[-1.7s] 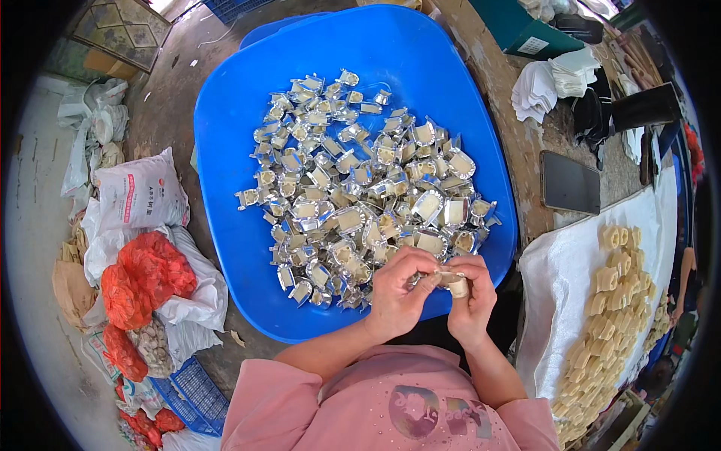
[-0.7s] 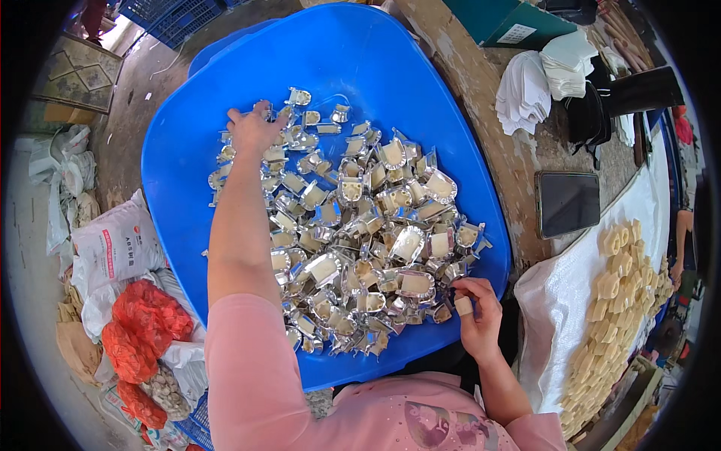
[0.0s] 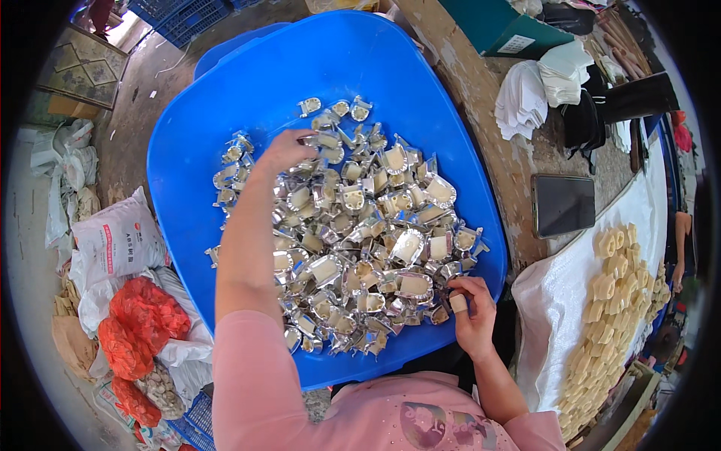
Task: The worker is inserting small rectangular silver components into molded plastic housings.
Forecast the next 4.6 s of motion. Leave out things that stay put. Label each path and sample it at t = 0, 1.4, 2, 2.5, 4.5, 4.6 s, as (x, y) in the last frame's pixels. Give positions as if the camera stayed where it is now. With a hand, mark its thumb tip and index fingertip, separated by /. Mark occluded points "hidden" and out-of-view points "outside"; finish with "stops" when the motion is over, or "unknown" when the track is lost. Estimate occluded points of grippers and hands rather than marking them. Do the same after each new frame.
silver and cream plastic housing: hidden (329, 274) (371, 301) (421, 319) hidden hidden
left hand: (315, 153)/(315, 136) (302, 256)/(325, 248) (348, 279)/(365, 280) (398, 333)/(407, 308) (440, 204)/(447, 181) (432, 203)/(441, 182)
right hand: (455, 296)/(457, 283) (457, 298)/(457, 285) (412, 322)/(412, 299) (432, 320)/(430, 309) (454, 252)/(457, 225) (454, 252)/(457, 226)

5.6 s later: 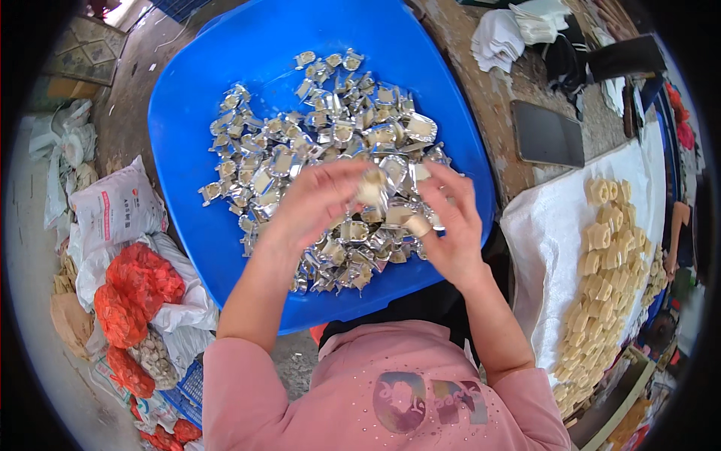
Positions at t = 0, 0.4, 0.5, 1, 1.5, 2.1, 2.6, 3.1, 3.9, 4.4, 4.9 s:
silver and cream plastic housing: (373, 189) (416, 239) (416, 246) (429, 251) (424, 266) (420, 264) (428, 259) hidden hidden hidden hidden
left hand: (355, 180)/(370, 166) (392, 246)/(393, 229) (397, 249)/(397, 238) (420, 263)/(415, 252) (412, 268)/(413, 263) (423, 270)/(427, 264) (418, 262)/(414, 253) (307, 224)/(311, 215) (425, 130)/(421, 106) (421, 121)/(406, 112) (380, 125)/(370, 115)
right hand: (416, 214)/(414, 188) (424, 243)/(431, 226) (423, 250)/(434, 232) (429, 255)/(439, 237) (428, 267)/(433, 253) (427, 269)/(434, 258) (426, 266)/(437, 247) (396, 247)/(394, 213) (443, 154)/(449, 122) (436, 164)/(437, 144) (426, 164)/(427, 131)

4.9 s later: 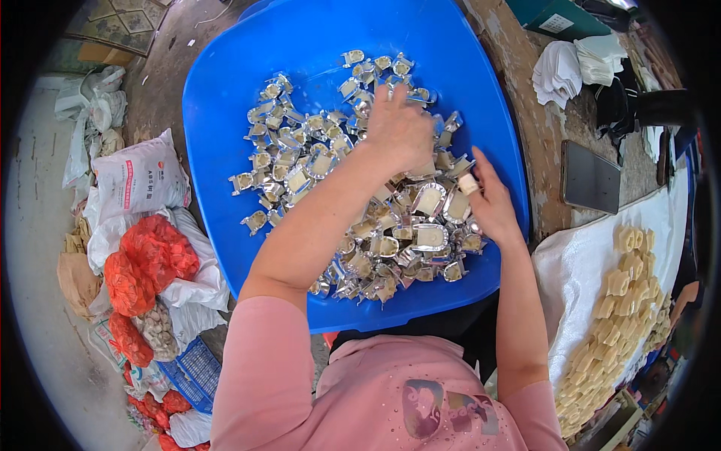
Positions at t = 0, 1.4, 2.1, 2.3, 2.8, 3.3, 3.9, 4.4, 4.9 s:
left hand: (424, 139)/(413, 127) (327, 196)/(345, 183) (392, 154)/(406, 139) (391, 166)/(406, 145) (346, 187)/(361, 171) (295, 206)/(311, 187) (273, 223)/(272, 199) (378, 155)/(382, 146) (382, 154)/(378, 156)
right hand: (464, 185)/(469, 152) (437, 217)/(432, 188) (410, 235)/(395, 196) (424, 233)/(413, 195) (450, 217)/(444, 184) (450, 182)/(447, 151) (431, 164)/(429, 133) (428, 172)/(420, 142) (426, 169)/(419, 136)

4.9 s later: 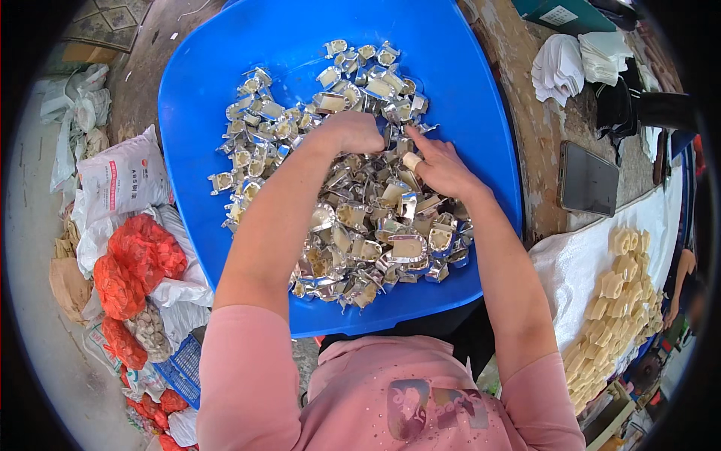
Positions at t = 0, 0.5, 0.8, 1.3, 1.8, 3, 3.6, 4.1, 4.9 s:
silver and cream plastic housing: hidden hidden hidden hidden hidden hidden hidden (277, 198) (397, 290)
heap of silver and cream plastic parts: (349, 186) (348, 190) (351, 189) (351, 194) (344, 210) (330, 194) (326, 194) (333, 189) (333, 189)
left hand: (370, 147)/(366, 149) (385, 151)/(373, 144) (384, 150)/(374, 148) (382, 159)/(370, 149) (327, 167)/(346, 150) (219, 206)/(221, 191) (278, 205)/(269, 170) (279, 207)/(273, 177) (389, 285)/(392, 271)
right hand: (416, 163)/(410, 129) (413, 165)/(411, 137) (410, 164)/(410, 140) (412, 167)/(408, 145) (393, 174)/(391, 148) (352, 245)/(329, 211) (417, 226)/(415, 192) (431, 228)/(430, 198) (409, 293)/(409, 287)

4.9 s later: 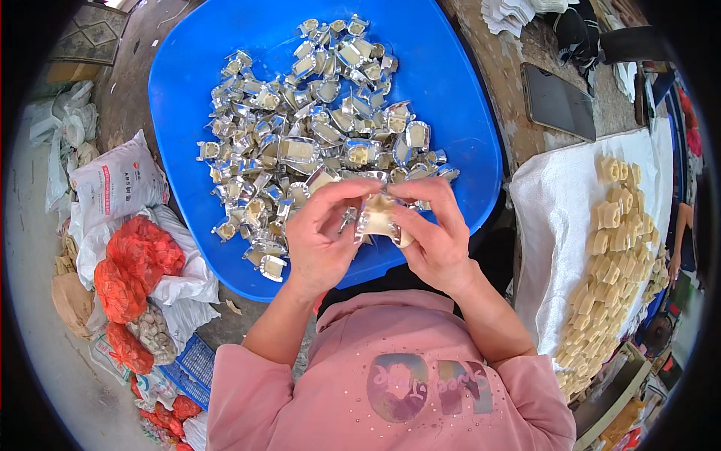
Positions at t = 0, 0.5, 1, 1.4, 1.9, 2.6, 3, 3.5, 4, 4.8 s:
silver and cream plastic housing: (379, 218) (388, 222) (408, 235) (422, 189) hidden hidden hidden hidden hidden hidden
silver and cream plastic housing: hidden hidden hidden hidden (326, 180) (338, 205) (360, 224) (399, 220) (418, 227) (448, 227)
left hand: (370, 215)/(370, 195) (372, 229)/(372, 223) (400, 244)/(397, 235) (334, 207)/(338, 180) (321, 187)/(324, 158) (316, 214)/(324, 193) (340, 228)/(341, 225) (387, 228)/(382, 218) (406, 234)/(399, 221) (439, 231)/(435, 220)
right hand: (393, 224)/(389, 208) (394, 231)/(399, 215) (410, 241)/(413, 223) (424, 199)/(423, 180) (415, 151)/(412, 128) (364, 214)/(347, 190) (376, 227)/(364, 211) (403, 231)/(409, 204) (419, 236)/(420, 222) (454, 236)/(458, 220)

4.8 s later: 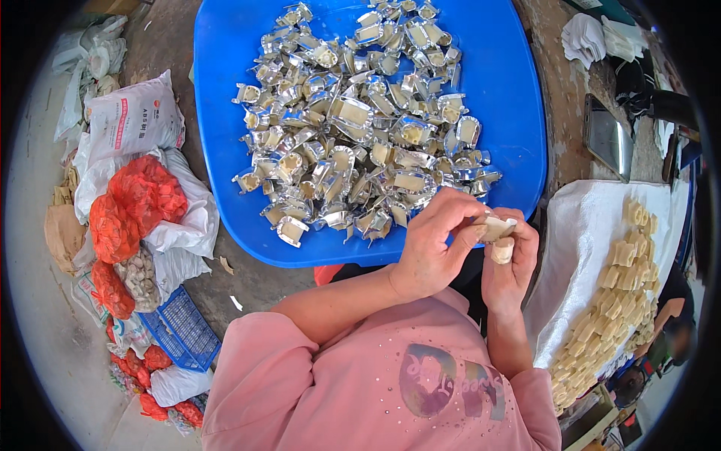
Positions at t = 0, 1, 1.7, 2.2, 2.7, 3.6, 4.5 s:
silver and cream plastic housing: (493, 227) (482, 204) (453, 140) hidden hidden hidden hidden
silver and cream plastic housing: hidden hidden (301, 128) (384, 181) (405, 188) (424, 213) (474, 131)
left hand: (485, 229)/(484, 217) (460, 209)/(463, 190) (293, 137)/(296, 120) (384, 183)/(361, 166) (393, 194)/(393, 188) (407, 215)/(404, 213) (340, 166)/(348, 150)
right hand: (497, 237)/(504, 222) (481, 206)/(487, 195) (457, 155)/(456, 129) (400, 205)/(401, 176) (409, 200)/(415, 189) (429, 221)/(438, 218) (490, 156)/(491, 139)

